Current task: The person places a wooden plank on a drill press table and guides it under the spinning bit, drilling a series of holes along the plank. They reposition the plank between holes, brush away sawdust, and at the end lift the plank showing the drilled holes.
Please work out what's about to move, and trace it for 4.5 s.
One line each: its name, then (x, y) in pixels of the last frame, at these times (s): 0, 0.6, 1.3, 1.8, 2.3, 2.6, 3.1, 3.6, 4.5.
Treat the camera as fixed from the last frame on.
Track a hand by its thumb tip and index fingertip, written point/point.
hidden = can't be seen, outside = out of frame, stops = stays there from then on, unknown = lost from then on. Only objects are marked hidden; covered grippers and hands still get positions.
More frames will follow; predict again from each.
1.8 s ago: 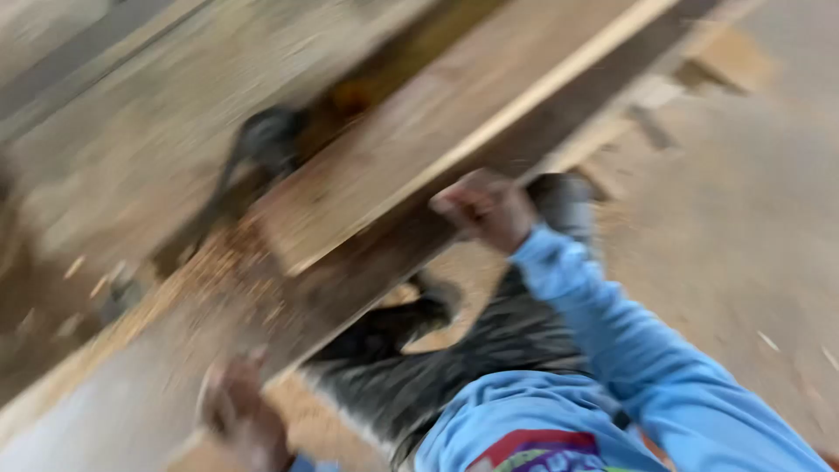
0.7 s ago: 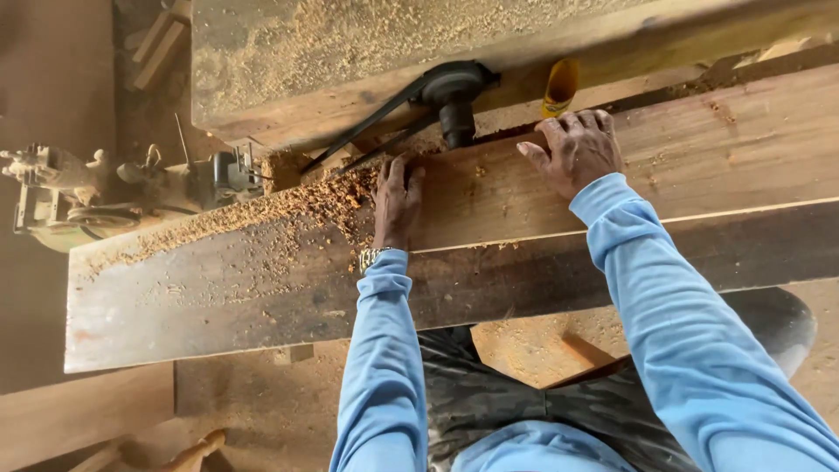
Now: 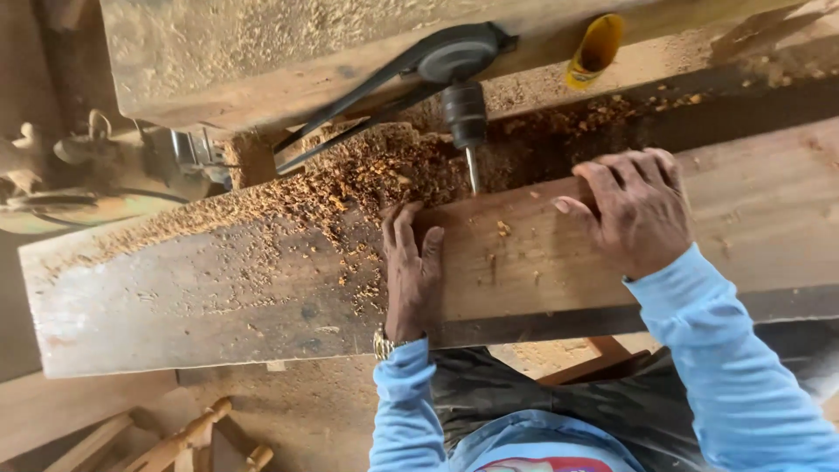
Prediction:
long wooden plank: (623, 233) (562, 286) (547, 300) (553, 302) (557, 293) (562, 281) (566, 273) (570, 259) (591, 209)
left hand: (438, 230)/(418, 206) (435, 274)/(409, 244) (425, 272)/(409, 252) (426, 262)/(408, 241) (426, 262)/(411, 240) (426, 253)/(409, 233) (423, 249)/(409, 228) (420, 234)/(405, 209) (418, 187)/(404, 156)
right hand: (557, 206)/(581, 173) (554, 243)/(572, 207) (587, 314)/(578, 262) (611, 322)/(582, 278) (597, 317)/(562, 254) (581, 311)/(551, 245) (581, 311)/(556, 238) (575, 303)/(548, 220) (585, 274)/(545, 181)

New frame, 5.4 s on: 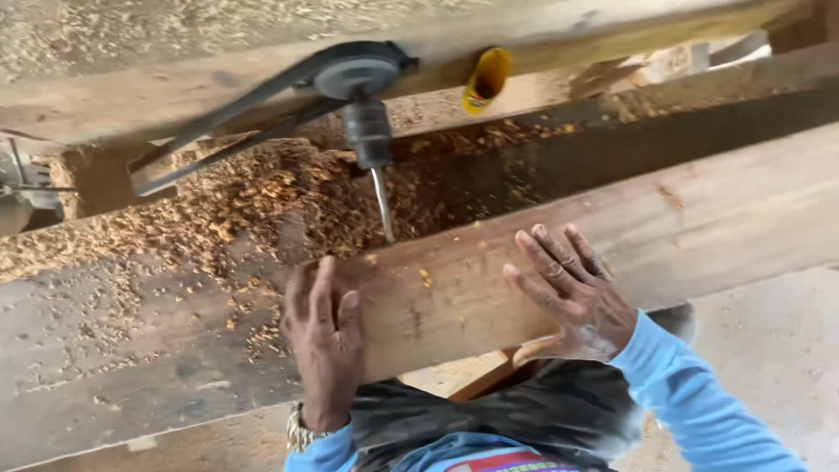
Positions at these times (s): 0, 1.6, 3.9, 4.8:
long wooden plank: (590, 260) (526, 302) (466, 344) (455, 340)
left hand: (357, 299)/(333, 267) (369, 421)/(315, 355) unknown
right hand: (521, 360)/(510, 270) (531, 226)/(556, 223) (519, 311)/(533, 265) (484, 287)/(507, 250)

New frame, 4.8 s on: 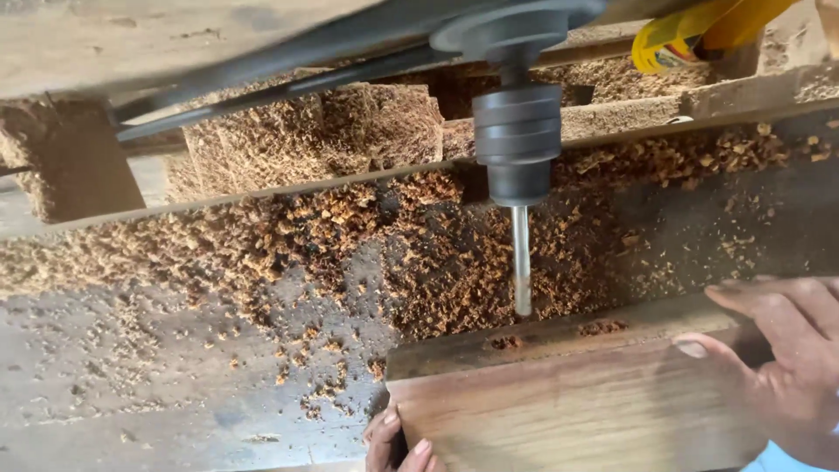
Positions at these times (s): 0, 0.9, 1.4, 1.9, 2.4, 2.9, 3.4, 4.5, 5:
long wooden plank: (610, 396) (605, 380) (608, 374) (647, 374) (657, 378) (723, 387) (732, 394) (761, 387) (755, 380)
left hand: (431, 443)/(405, 429) (427, 433)/(419, 427) (441, 428)/(426, 418) (463, 394)/(402, 334) (459, 391)/(407, 332) (478, 394)/(420, 326) outside/(442, 427) (448, 435)/(452, 402) (450, 426)/(452, 389)
right hand: (678, 342)/(724, 294) (696, 337)/(730, 276) (703, 323)/(741, 268) (695, 327)/(744, 275) (714, 312)/(760, 264) (752, 405)/(776, 384) (767, 386)/(759, 384) (794, 382)/(783, 370) (798, 374)/(785, 363)

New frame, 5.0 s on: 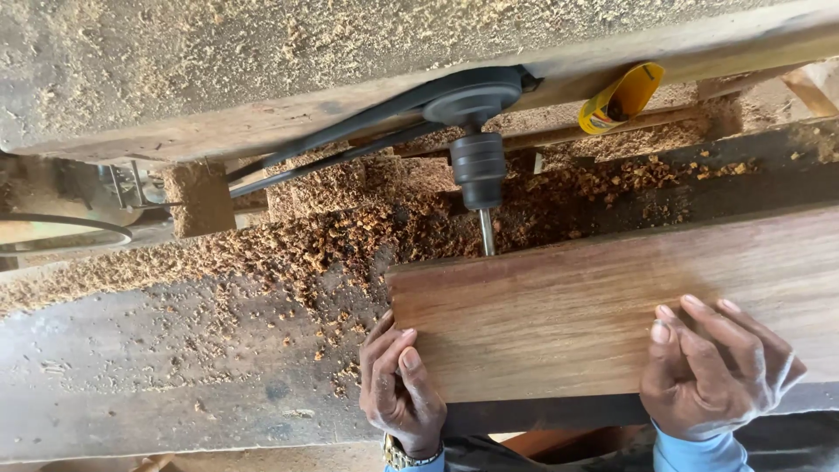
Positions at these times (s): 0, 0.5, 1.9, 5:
long wooden plank: (616, 317) (622, 313) (673, 328) (576, 389)
left hand: (406, 349)/(411, 332) (408, 341)/(412, 326) (462, 311)/(431, 267) unknown
right hand: (668, 325)/(665, 322) (670, 316)/(670, 321) (629, 289)/(671, 235) (673, 333)/(708, 302)

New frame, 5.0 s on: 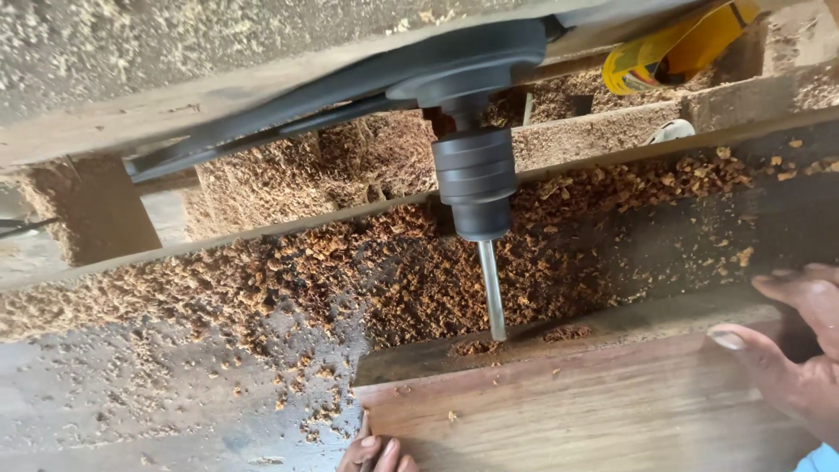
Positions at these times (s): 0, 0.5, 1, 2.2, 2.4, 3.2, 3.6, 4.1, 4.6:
long wooden plank: (596, 396) (596, 393) (663, 386) (692, 386) (694, 384) (714, 384) (717, 383) (743, 377) outside
right hand: (720, 340)/(764, 301) (723, 321)/(770, 288) (764, 405)/(771, 384) (808, 389)/(796, 393) (817, 391)/(799, 395) outside/(815, 399) outside/(820, 407) (826, 376)/(816, 392) (763, 446)/(776, 451)

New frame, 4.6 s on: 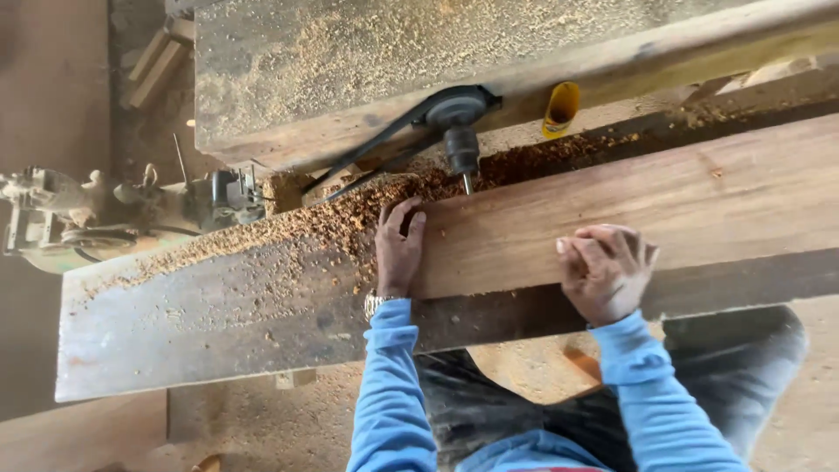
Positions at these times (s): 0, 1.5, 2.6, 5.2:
long wooden plank: (623, 216) (544, 208) (566, 201) (496, 231)
left hand: (421, 216)/(416, 200) (353, 255)/(372, 246) (407, 197)/(390, 168) (409, 234)/(386, 225)
right hand: (564, 240)/(572, 245) (554, 226)/(555, 235) (547, 218)/(552, 222) unknown

